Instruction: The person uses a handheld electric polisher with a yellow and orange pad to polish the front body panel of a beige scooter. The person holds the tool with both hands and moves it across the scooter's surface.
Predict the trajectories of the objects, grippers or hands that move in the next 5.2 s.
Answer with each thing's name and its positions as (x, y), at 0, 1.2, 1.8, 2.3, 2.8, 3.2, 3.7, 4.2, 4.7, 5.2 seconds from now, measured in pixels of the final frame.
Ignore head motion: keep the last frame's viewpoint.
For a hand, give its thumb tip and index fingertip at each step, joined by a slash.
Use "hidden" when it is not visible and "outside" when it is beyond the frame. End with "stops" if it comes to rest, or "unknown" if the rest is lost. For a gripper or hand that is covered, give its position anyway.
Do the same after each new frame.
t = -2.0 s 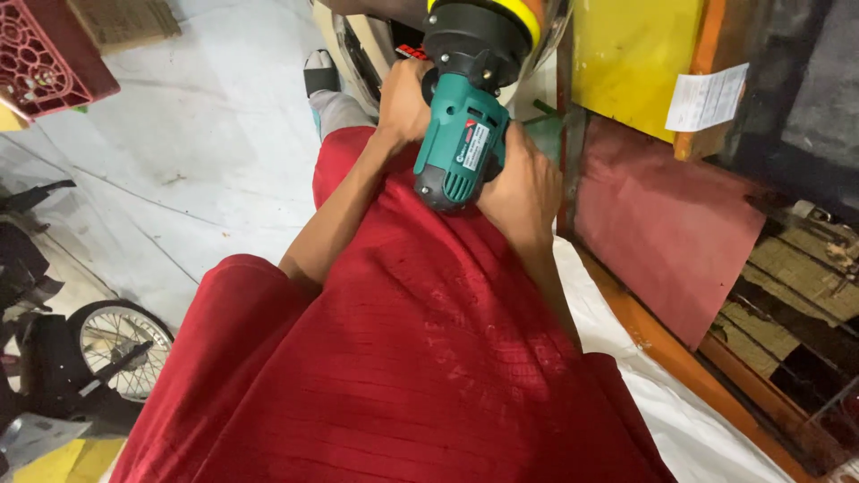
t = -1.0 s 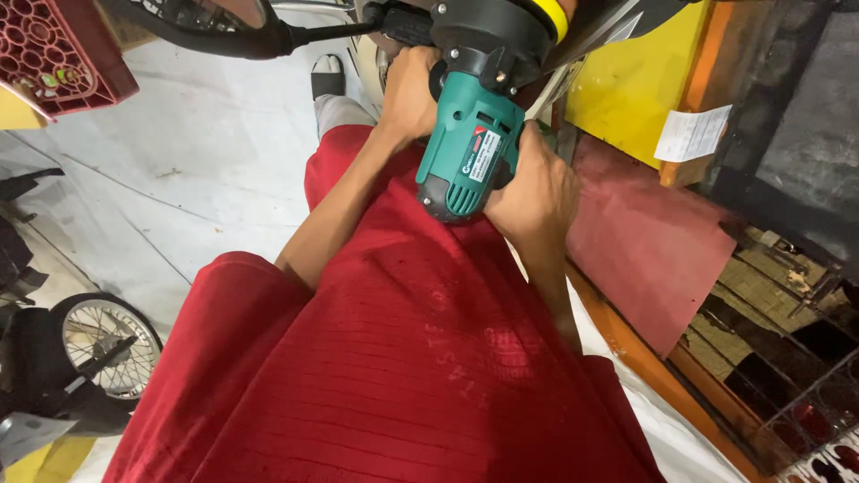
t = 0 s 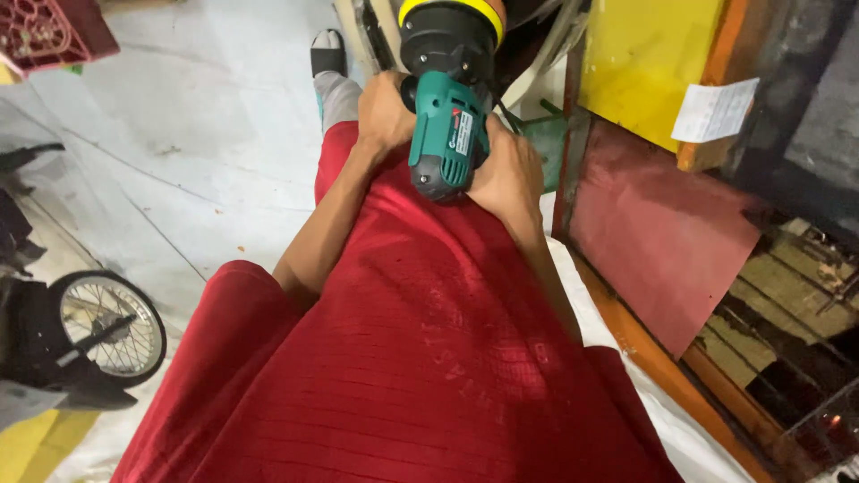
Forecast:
teal electric polisher with yellow and orange pad: (450, 91) (398, 86) (399, 89) (437, 94) (419, 134) (475, 126) (476, 119) (472, 120) (471, 124) (461, 121)
left hand: (441, 96)/(418, 95) (395, 91)/(374, 104) (401, 95)/(374, 95) (404, 116)/(393, 114) (391, 150)/(386, 141) (416, 137)/(426, 116) (423, 133)/(425, 117) (426, 132)/(423, 120) (421, 134)/(418, 121) (413, 134)/(408, 119)
right hand: (450, 155)/(482, 125) (424, 147)/(437, 105) (428, 147)/(444, 113) (436, 159)/(457, 129) (438, 199)/(451, 147) (462, 180)/(481, 155) (472, 170)/(488, 145) (469, 170)/(486, 146) (464, 175)/(480, 159) (462, 173)/(477, 155)

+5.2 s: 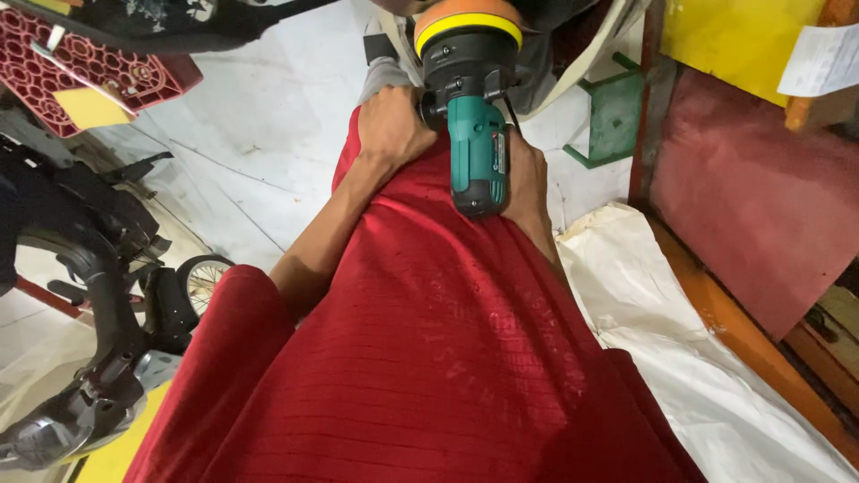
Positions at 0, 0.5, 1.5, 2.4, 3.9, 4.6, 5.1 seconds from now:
teal electric polisher with yellow and orange pad: (471, 102) (481, 102) (461, 102) (473, 94) (496, 105) (474, 103) (474, 102)
left hand: (423, 122)/(418, 106) (426, 122)/(423, 109) (418, 122)/(407, 104) (417, 122)/(411, 113) (443, 140)/(433, 114) (419, 123)/(417, 103) (420, 127)/(407, 105)
right hand: (473, 160)/(489, 138) (479, 163)/(494, 144) (474, 156)/(485, 140) (484, 145)/(488, 139) (502, 144)/(485, 139) (465, 154)/(483, 141) (472, 149)/(476, 141)

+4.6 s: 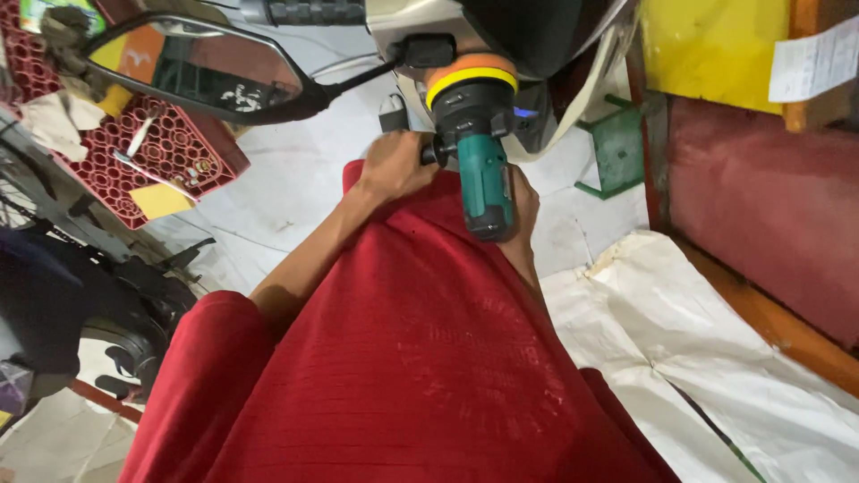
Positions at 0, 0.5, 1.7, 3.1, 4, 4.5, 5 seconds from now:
teal electric polisher with yellow and orange pad: (478, 141) (479, 141) (449, 140) (462, 138) stops
left hand: (433, 166)/(429, 150) (435, 169)/(422, 153) (413, 175)/(405, 158) (416, 162)/(413, 149) (420, 168)/(417, 148) stops
right hand: (476, 185)/(490, 171) (482, 181)/(485, 174) (461, 183)/(471, 167) (462, 182)/(472, 170) (449, 186)/(462, 171) (456, 183)/(464, 168) (461, 180)/(467, 165)

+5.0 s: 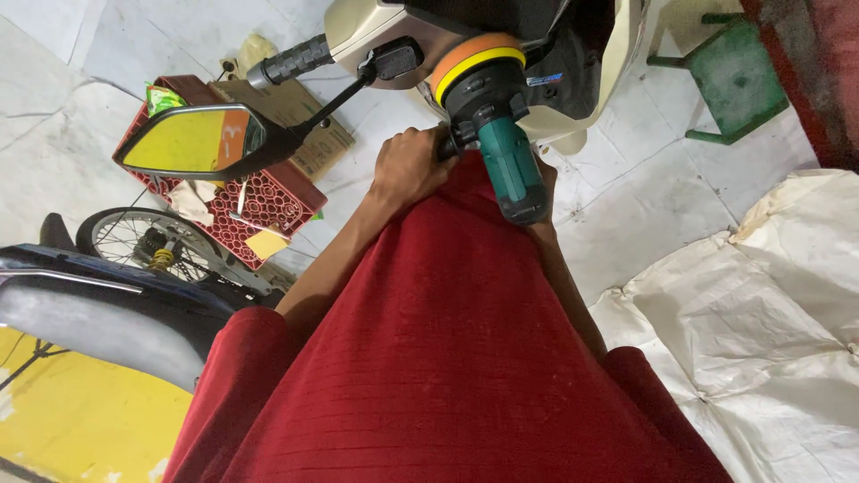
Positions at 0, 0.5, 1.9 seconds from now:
teal electric polisher with yellow and orange pad: (495, 123) (517, 120) (485, 118)
left hand: (454, 159)/(445, 140) (476, 153)/(466, 135) (446, 157)/(443, 136)

